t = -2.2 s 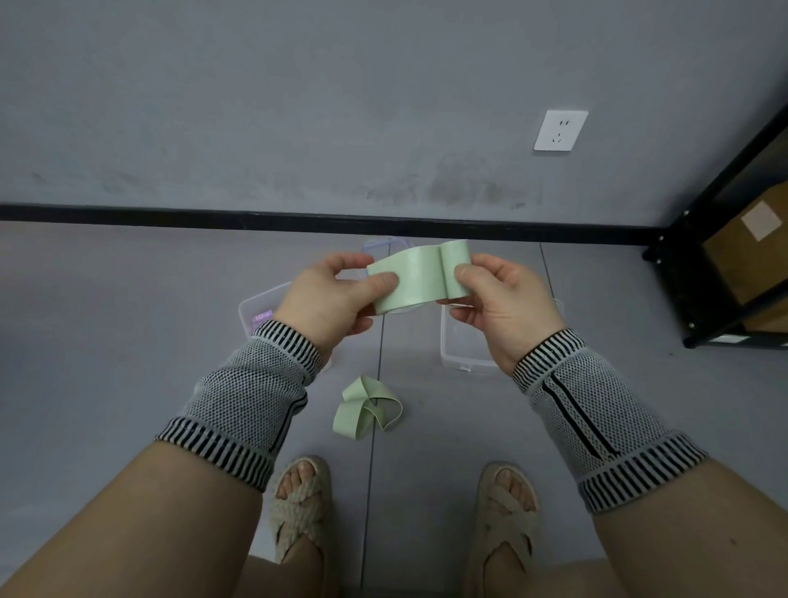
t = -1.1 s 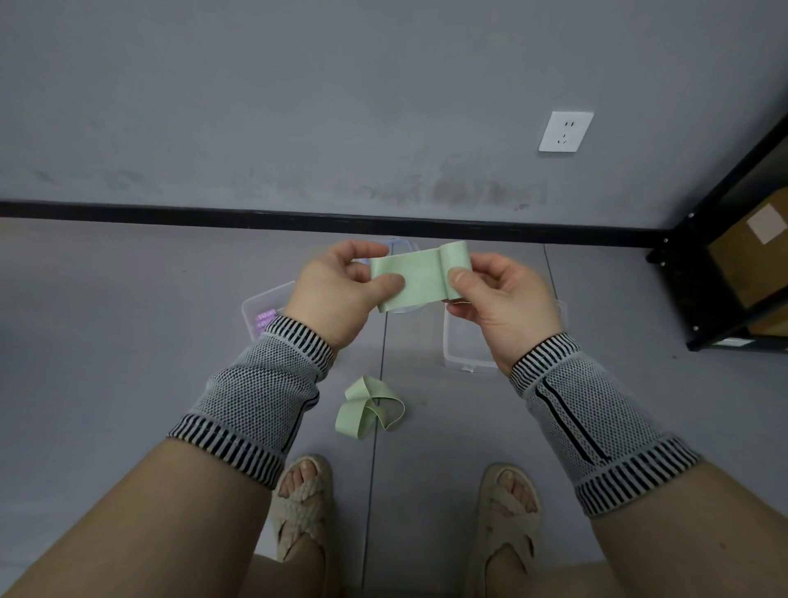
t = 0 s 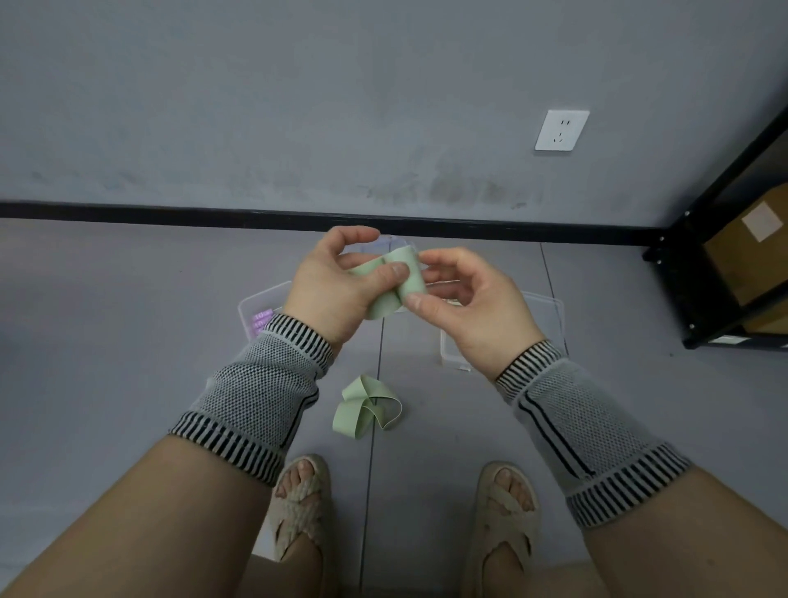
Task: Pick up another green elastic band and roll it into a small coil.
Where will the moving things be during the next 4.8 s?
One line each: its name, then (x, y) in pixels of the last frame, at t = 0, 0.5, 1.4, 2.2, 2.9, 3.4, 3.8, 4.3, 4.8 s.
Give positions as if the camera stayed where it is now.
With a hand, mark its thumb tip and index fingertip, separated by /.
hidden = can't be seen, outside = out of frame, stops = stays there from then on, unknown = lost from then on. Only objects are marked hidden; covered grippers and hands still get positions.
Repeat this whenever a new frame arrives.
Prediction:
green elastic band: (396, 279) (410, 287) (410, 293) (418, 292) (411, 286) (410, 288) (412, 285) (411, 269) (418, 270)
left hand: (404, 267)/(382, 235) (408, 284)/(393, 247) (405, 283)/(389, 249) (404, 287)/(395, 256) (413, 284)/(393, 254) (399, 283)/(391, 256) (416, 280)/(395, 255) (403, 263)/(386, 238) (401, 273)/(387, 248)
right hand: (403, 299)/(414, 254) (397, 322)/(410, 266) (401, 322)/(407, 279) (410, 327)/(420, 270) (398, 312)/(412, 250) (408, 311)/(409, 251) (398, 307)/(406, 237) (428, 273)/(428, 271) (429, 281)/(445, 254)

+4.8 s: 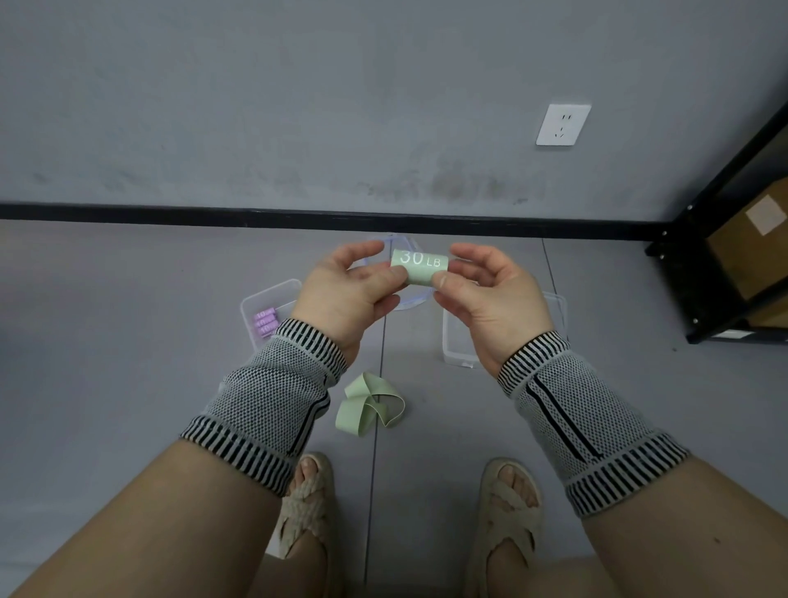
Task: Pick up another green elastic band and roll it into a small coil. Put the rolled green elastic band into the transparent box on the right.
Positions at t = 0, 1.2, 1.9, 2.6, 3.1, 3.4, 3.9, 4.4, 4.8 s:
green elastic band: (420, 266) (473, 250) (471, 290) (460, 307) stops
left hand: (403, 270)/(389, 246) (462, 259)/(450, 244) (456, 290)/(456, 281) (453, 306)/(445, 286) stops
right hand: (431, 277)/(447, 250) (487, 256)/(494, 237) (477, 292)/(480, 289) (465, 303)/(469, 307) (467, 299)/(467, 305) (467, 301)/(468, 308) (466, 299)/(468, 303) (465, 299)/(460, 298) (463, 298)/(467, 294)

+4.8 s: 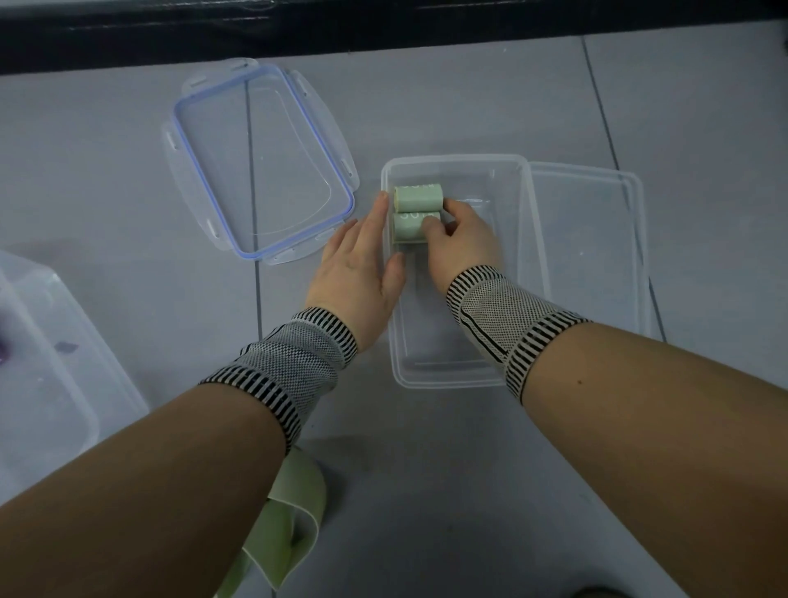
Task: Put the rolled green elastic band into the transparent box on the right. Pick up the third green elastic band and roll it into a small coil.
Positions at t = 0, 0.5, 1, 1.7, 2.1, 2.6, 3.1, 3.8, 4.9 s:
green elastic band: (281, 520) (281, 520) (281, 520) (281, 520) (258, 509) hidden hidden hidden hidden
left hand: (396, 253)/(379, 189) (397, 253)/(379, 187) (400, 259)/(371, 207) (236, 461)/(233, 404) (230, 510)/(223, 454) outside unknown
right hand: (427, 213)/(434, 197) (428, 213)/(441, 195) (437, 235)/(456, 200) (319, 443)/(327, 407) (314, 481)/(323, 476) outside unknown

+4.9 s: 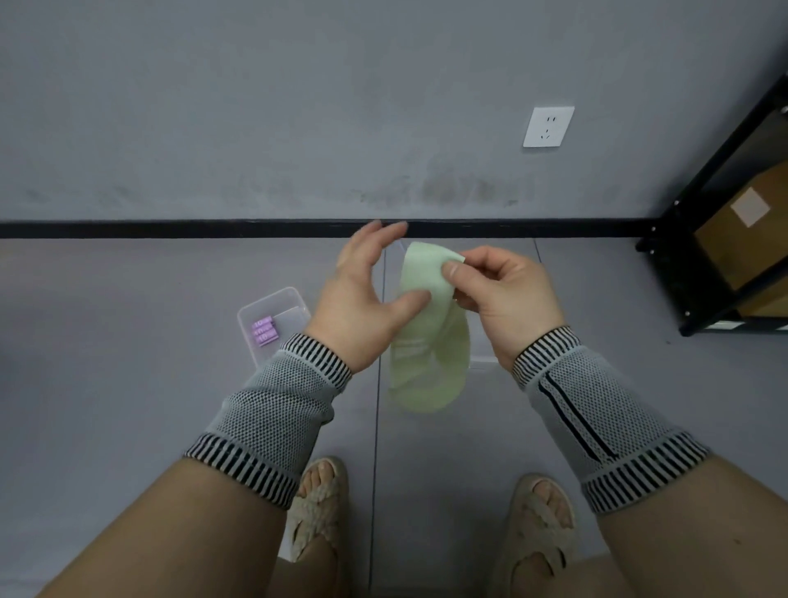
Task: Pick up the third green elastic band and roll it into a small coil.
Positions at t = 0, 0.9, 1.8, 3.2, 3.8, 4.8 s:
green elastic band: (428, 321) (459, 313) (417, 296) (436, 328) (442, 316) (434, 320)
left hand: (425, 287)/(405, 222) (437, 295)/(417, 234) (392, 266)/(373, 232) (425, 280)/(426, 277) (415, 267)/(419, 263) (416, 276)/(426, 276)
right hand: (439, 266)/(447, 270) (458, 261)/(471, 251) (436, 295)/(445, 269) (458, 273)/(454, 264) (458, 268)/(465, 276) (441, 278)/(448, 279)

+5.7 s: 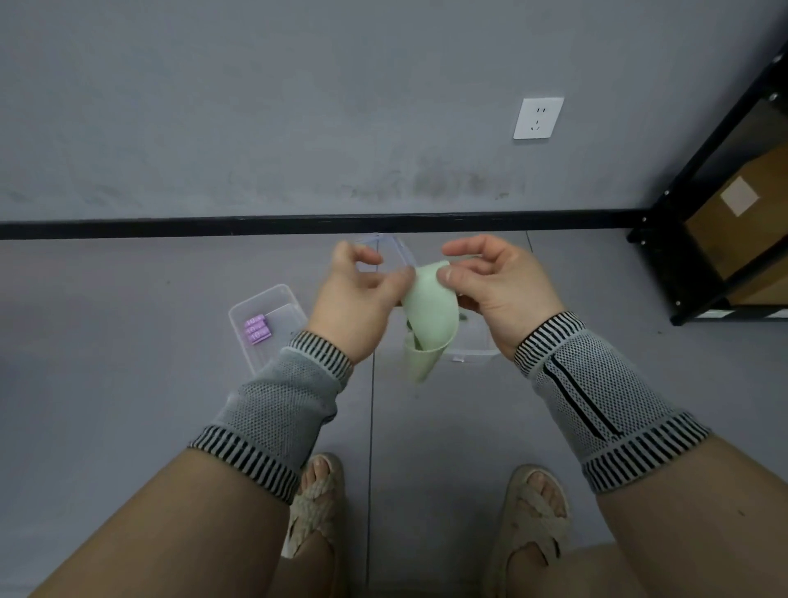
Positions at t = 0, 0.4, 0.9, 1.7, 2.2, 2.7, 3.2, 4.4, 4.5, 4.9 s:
green elastic band: (430, 316) (448, 301) (414, 278) (437, 299) (444, 306) (414, 333) (394, 290) (432, 319) (429, 311) (415, 301)
left hand: (409, 265)/(383, 258) (432, 293)/(431, 254) (389, 255)/(388, 256) (400, 293)/(429, 230) (443, 282)/(436, 275) (397, 260)/(405, 270) (358, 256)/(367, 273) (430, 280)/(419, 293) (428, 274)/(415, 287) (419, 268)/(416, 289)
right hand: (435, 274)/(442, 256) (456, 263)/(467, 250) (428, 260)/(462, 238) (462, 267)/(462, 262) (439, 263)/(459, 259) (400, 297)/(426, 273) (433, 277)/(428, 273) (430, 251)/(440, 267) (452, 233)/(440, 279) (439, 254)/(433, 259)

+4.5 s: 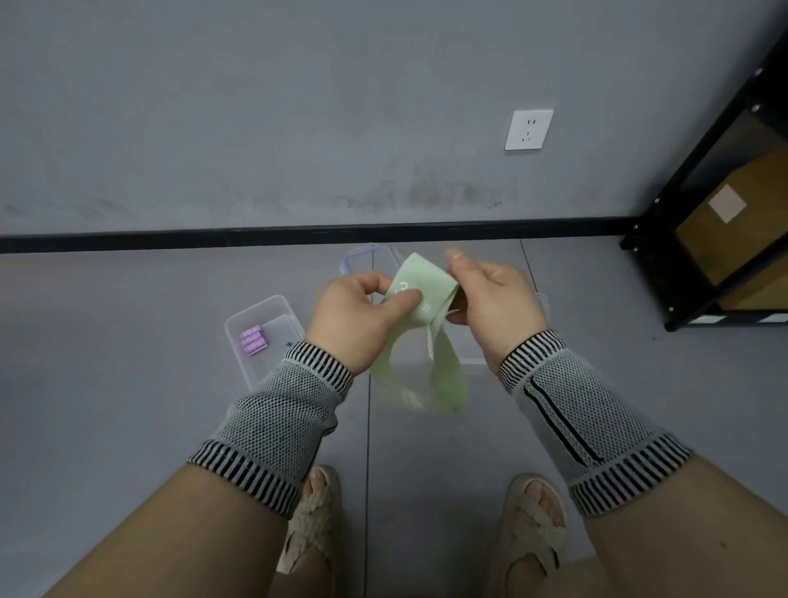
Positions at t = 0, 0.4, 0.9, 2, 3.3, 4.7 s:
green elastic band: (421, 323) (407, 313) (428, 329) (418, 322) (434, 327) (398, 289)
left hand: (420, 287)/(407, 300) (410, 281)/(407, 302) (408, 284)/(423, 294) (381, 274)/(386, 258) (410, 290)/(421, 253) (366, 275)/(372, 242)
right hand: (443, 246)/(431, 291) (430, 267)/(424, 272) (434, 264)/(427, 266) (416, 292)/(423, 308) (439, 265)/(452, 250) (447, 316)/(420, 281)

